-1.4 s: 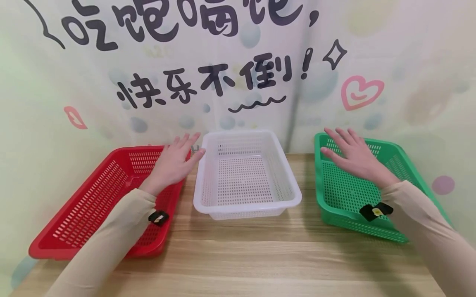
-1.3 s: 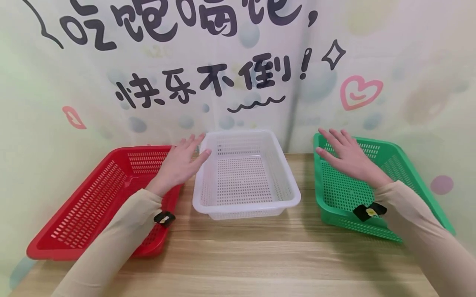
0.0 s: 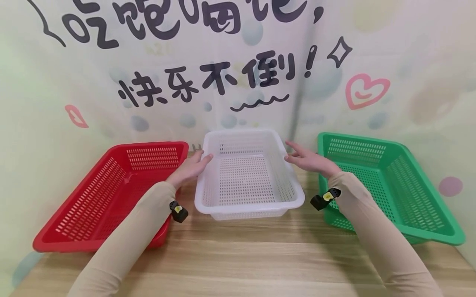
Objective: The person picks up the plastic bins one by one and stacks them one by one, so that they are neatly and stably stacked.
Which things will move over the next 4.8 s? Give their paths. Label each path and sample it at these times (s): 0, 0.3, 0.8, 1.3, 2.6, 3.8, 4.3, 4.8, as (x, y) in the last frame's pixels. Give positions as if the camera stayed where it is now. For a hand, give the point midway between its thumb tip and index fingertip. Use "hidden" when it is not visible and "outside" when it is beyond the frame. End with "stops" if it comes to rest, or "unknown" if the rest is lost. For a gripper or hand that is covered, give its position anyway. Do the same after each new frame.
white plastic basket: (247, 174) (248, 173) (246, 170) (244, 163) (237, 162) (207, 161) (187, 162) (169, 162)
left hand: (211, 153) (207, 153) (202, 152) (197, 141) (187, 144) (150, 140) (131, 142) (112, 144)
right hand: (285, 150) (285, 155) (287, 154) (287, 148) (289, 144) (266, 146) (251, 150) (235, 146)

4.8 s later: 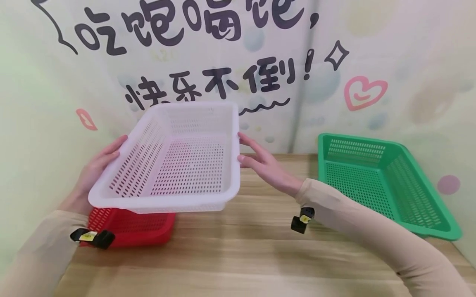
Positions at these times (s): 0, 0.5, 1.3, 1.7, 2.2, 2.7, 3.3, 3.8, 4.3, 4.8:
white plastic basket: (176, 160) (161, 157) (139, 164) (130, 162) (121, 172) (115, 183) (133, 186) (136, 191) stops
left hand: (123, 144) (106, 144) (84, 148) (75, 146) (57, 148) (53, 159) (80, 166) (96, 161) (139, 163) (168, 160)
right hand: (237, 144) (222, 144) (199, 153) (193, 152) (183, 161) (175, 172) (191, 175) (215, 172) (232, 162) (251, 151)

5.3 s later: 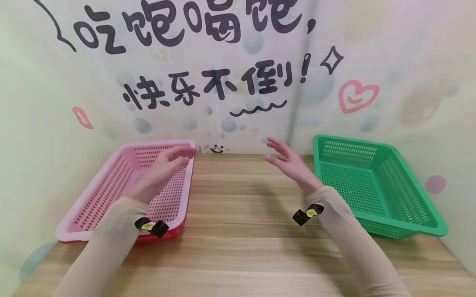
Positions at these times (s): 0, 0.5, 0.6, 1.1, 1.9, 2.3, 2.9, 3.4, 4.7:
left hand: (192, 156) (211, 153) (213, 153) (219, 150) (255, 147) (267, 151) (272, 164) (281, 171) (311, 177)
right hand: (266, 147) (281, 148) (284, 149) (302, 153) (329, 158) (338, 161) (361, 165) (380, 169) (417, 185)

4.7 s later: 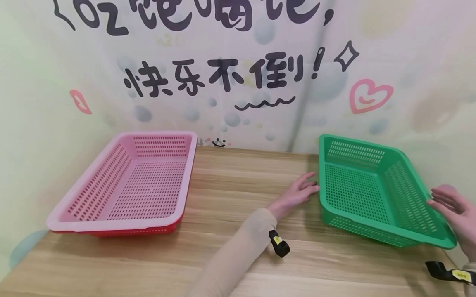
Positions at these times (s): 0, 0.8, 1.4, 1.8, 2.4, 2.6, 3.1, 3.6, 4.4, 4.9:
green plastic basket: (373, 190) (374, 190) (372, 191) (365, 190) (356, 186) (351, 185) (339, 178) (336, 169) (304, 161) (288, 162)
left hand: (317, 179) (323, 175) (319, 178) (315, 179) (304, 178) (298, 177) (286, 169) (281, 157) (249, 149) (230, 152)

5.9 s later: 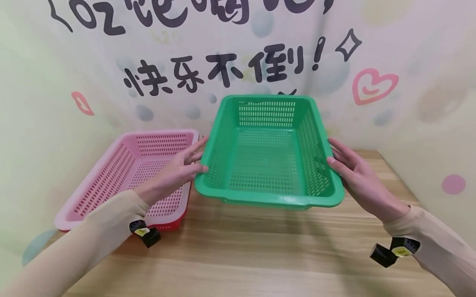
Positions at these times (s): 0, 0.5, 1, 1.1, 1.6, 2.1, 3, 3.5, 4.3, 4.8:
green plastic basket: (269, 153) (256, 150) (240, 150) (238, 150) (228, 147) (217, 147) (187, 151) (168, 151) (141, 149) (132, 157)
left hand: (208, 151) (194, 148) (178, 147) (176, 148) (165, 146) (151, 147) (121, 147) (100, 149) (68, 149) (60, 156)
right hand: (327, 149) (314, 144) (299, 143) (297, 143) (289, 141) (278, 141) (249, 142) (231, 141) (201, 140) (189, 147)

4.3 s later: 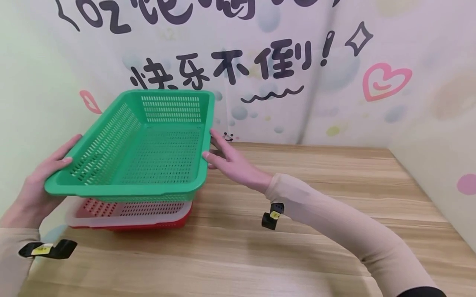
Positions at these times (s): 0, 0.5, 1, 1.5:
green plastic basket: (147, 148) (138, 156) (144, 175) (144, 175)
left hand: (77, 148) (69, 155) (78, 163) (108, 160)
right hand: (206, 139) (194, 145) (200, 166) (226, 173)

